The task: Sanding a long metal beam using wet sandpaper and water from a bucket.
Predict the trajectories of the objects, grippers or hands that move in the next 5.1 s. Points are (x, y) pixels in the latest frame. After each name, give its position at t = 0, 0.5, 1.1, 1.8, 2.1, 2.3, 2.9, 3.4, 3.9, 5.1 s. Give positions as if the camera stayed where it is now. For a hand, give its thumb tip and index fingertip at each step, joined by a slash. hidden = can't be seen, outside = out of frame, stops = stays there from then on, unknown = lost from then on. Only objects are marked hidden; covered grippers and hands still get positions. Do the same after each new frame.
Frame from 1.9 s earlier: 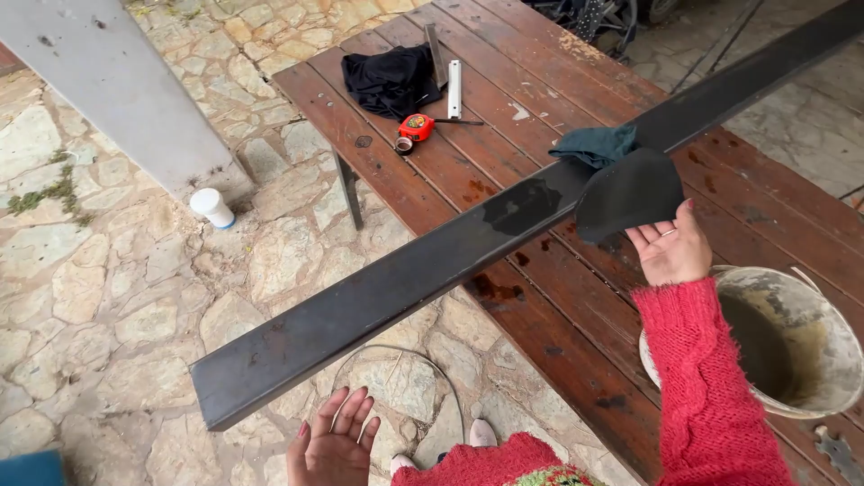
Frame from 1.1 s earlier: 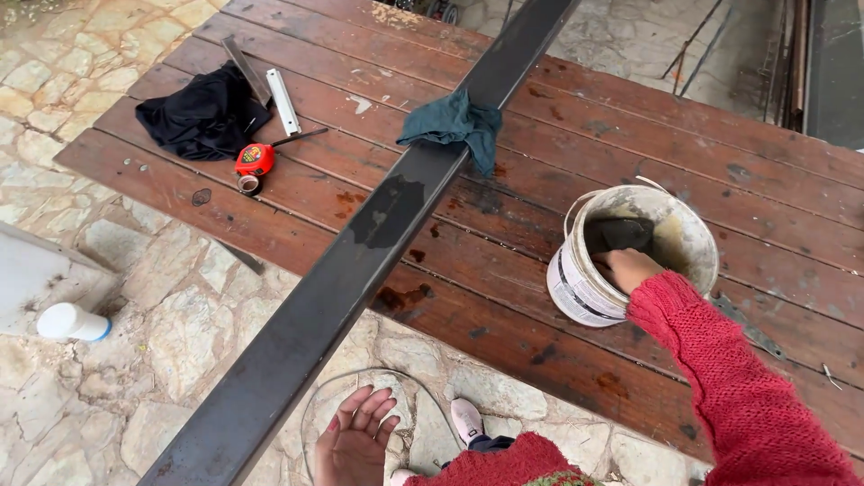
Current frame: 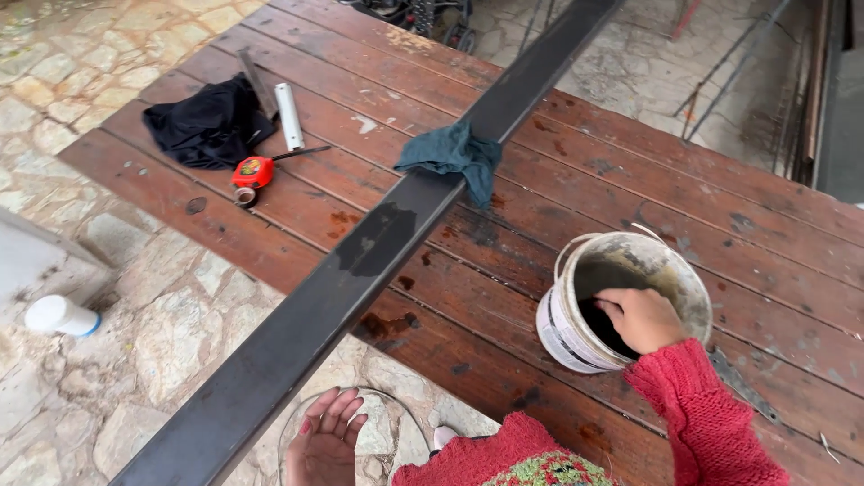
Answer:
dark sandpaper sheet: (603, 316) (595, 319) (593, 316) (575, 194) (358, 261) stops
teal cloth rag: (455, 154) (455, 154) (455, 154) (455, 154) (455, 154) (455, 154) (455, 154) (455, 154) (455, 154) (661, 157)
left hand: (309, 420)/(335, 393) (415, 373)/(437, 356) (449, 379)/(469, 363) (398, 397)/(410, 375) (371, 430)/(379, 409) (388, 427)/(368, 374) outside/(680, 447) (447, 327)/(415, 265) (300, 191)/(294, 180) (673, 332)/(630, 207)
right hand: (603, 303)/(593, 300) (595, 321)/(586, 319) (597, 309)/(583, 302) (625, 222)/(620, 206) (372, 296)/(349, 294) (357, 311)/(359, 273) (437, 188)/(451, 172) (331, 382)/(262, 292) (314, 365)/(289, 333) (795, 91)/(809, 141)

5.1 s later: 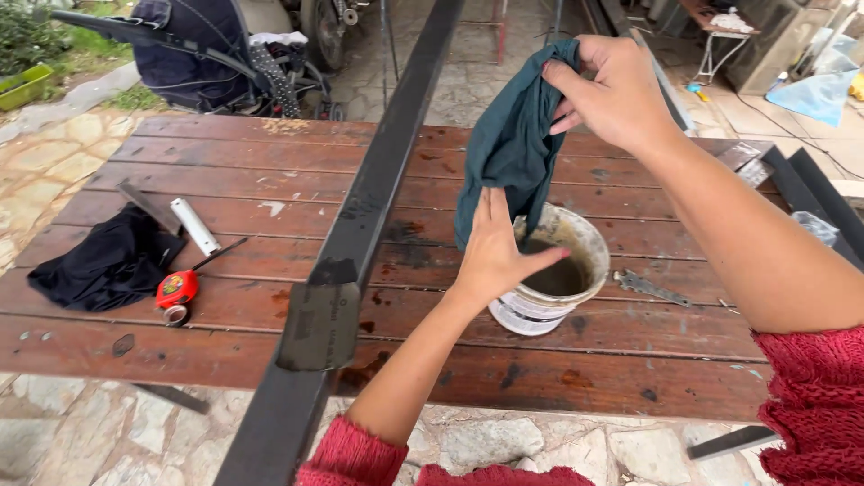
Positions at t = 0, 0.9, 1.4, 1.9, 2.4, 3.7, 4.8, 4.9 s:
teal cloth rag: (513, 142) (575, 215) (546, 205) (538, 224) (547, 250) (550, 225) (579, 163) (562, 198)
left hand: (564, 248)/(500, 177) (588, 181)/(578, 150) (570, 124)/(573, 113) (519, 160)/(522, 122) (524, 220)/(532, 210) (539, 170)/(550, 159) (570, 86)/(572, 73) (551, 137)/(561, 128)
right hand: (547, 67)/(569, 92) (610, 130)/(591, 131) (556, 246)/(571, 180) (613, 184)/(593, 184) (597, 191)/(587, 192) (627, 159)/(604, 155) (684, 73)/(663, 67) (645, 127)/(622, 121)

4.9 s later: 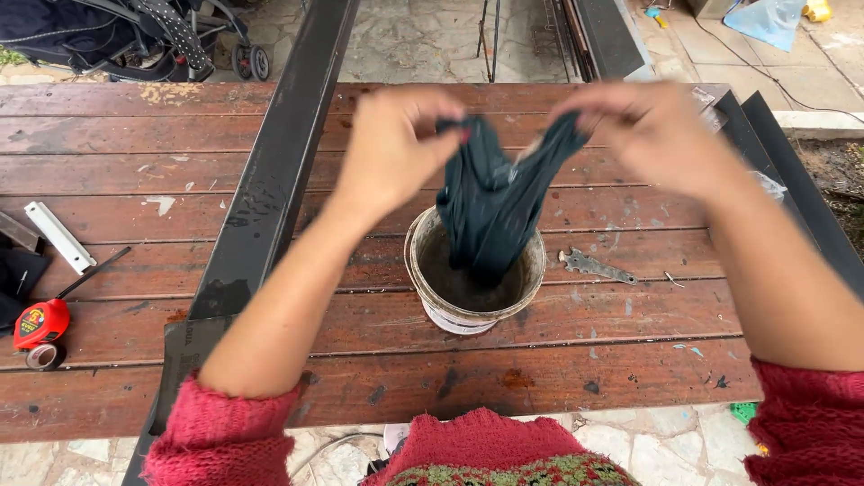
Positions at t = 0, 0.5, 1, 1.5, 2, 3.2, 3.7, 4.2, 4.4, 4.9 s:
teal cloth rag: (493, 196) (474, 271) (483, 155) (476, 235) (479, 219) (477, 223) (493, 229) (488, 228) (495, 215) (461, 246)
left hand: (461, 136)/(472, 125) (451, 273)/(455, 273) (510, 206)/(453, 123) (473, 219)/(457, 201) (494, 239)/(464, 178) (509, 247)/(489, 212) (476, 241)/(472, 233) (489, 208)/(488, 193) (476, 211)/(472, 198) (513, 264)/(492, 253)
right hand: (581, 123)/(551, 115) (488, 269)/(482, 266) (507, 81)/(504, 54) (538, 251)/(520, 234) (499, 201)/(471, 168) (508, 212)/(458, 180) (491, 249)/(499, 229) (475, 244)/(483, 226) (485, 243)/(482, 194) (488, 218)/(469, 221)

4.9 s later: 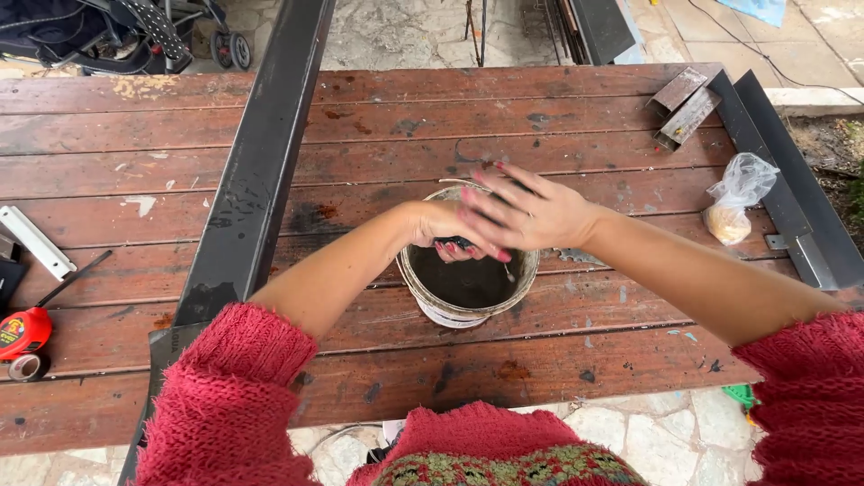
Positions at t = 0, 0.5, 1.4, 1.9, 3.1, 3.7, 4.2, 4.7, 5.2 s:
dark sandpaper sheet: (163, 362) (163, 362) (163, 362) (163, 362) (163, 362) (163, 362) (163, 362) (199, 385) (215, 415)
teal cloth rag: (456, 242) (483, 221) (486, 203) (523, 236) outside outside outside outside outside
left hand: (510, 259)/(489, 247) (501, 241)/(477, 242) (475, 214)/(465, 199) (521, 271)/(516, 209) outside outside outside outside outside
right hand: (484, 213)/(464, 217) (500, 224)/(482, 199) (498, 222)/(475, 178) (527, 237)/(524, 187) outside outside outside (187, 463)/(195, 384) outside/(130, 439)

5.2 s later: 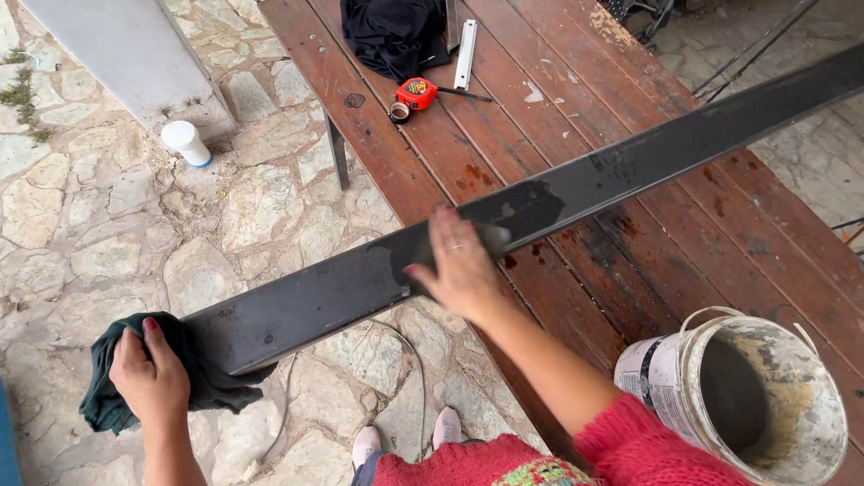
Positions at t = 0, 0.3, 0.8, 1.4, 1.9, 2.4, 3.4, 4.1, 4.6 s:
dark sandpaper sheet: (459, 248) (460, 220) (388, 243) (388, 274) (419, 274) (368, 285) (412, 276) (414, 273) (425, 251)
right hand: (413, 255)/(441, 208) (413, 217)/(459, 179) (339, 249)/(385, 199) (311, 277)/(360, 234) (332, 302)/(368, 246) (301, 330)/(332, 255) (318, 330)/(363, 254) (330, 308)/(373, 245) (338, 288)/(381, 231)

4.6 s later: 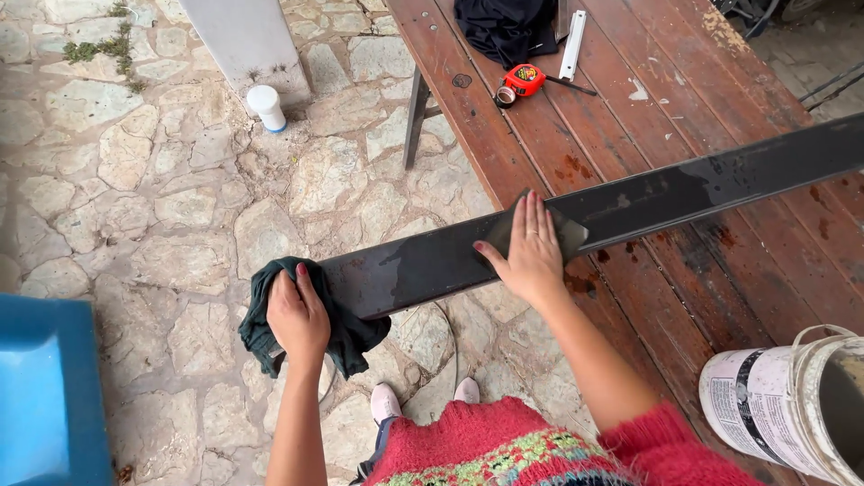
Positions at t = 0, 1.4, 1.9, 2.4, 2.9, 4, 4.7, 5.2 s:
dark sandpaper sheet: (537, 234) (489, 235) (516, 252) (593, 228) (640, 199) (497, 267) (558, 237) (515, 263)
right hand: (465, 256)/(507, 208) (442, 237)/(492, 197) (465, 256)/(511, 212) (529, 223)/(581, 195) (573, 177)/(629, 165) (454, 295)/(486, 226) (509, 240)/(557, 199) (471, 285)/(506, 225)

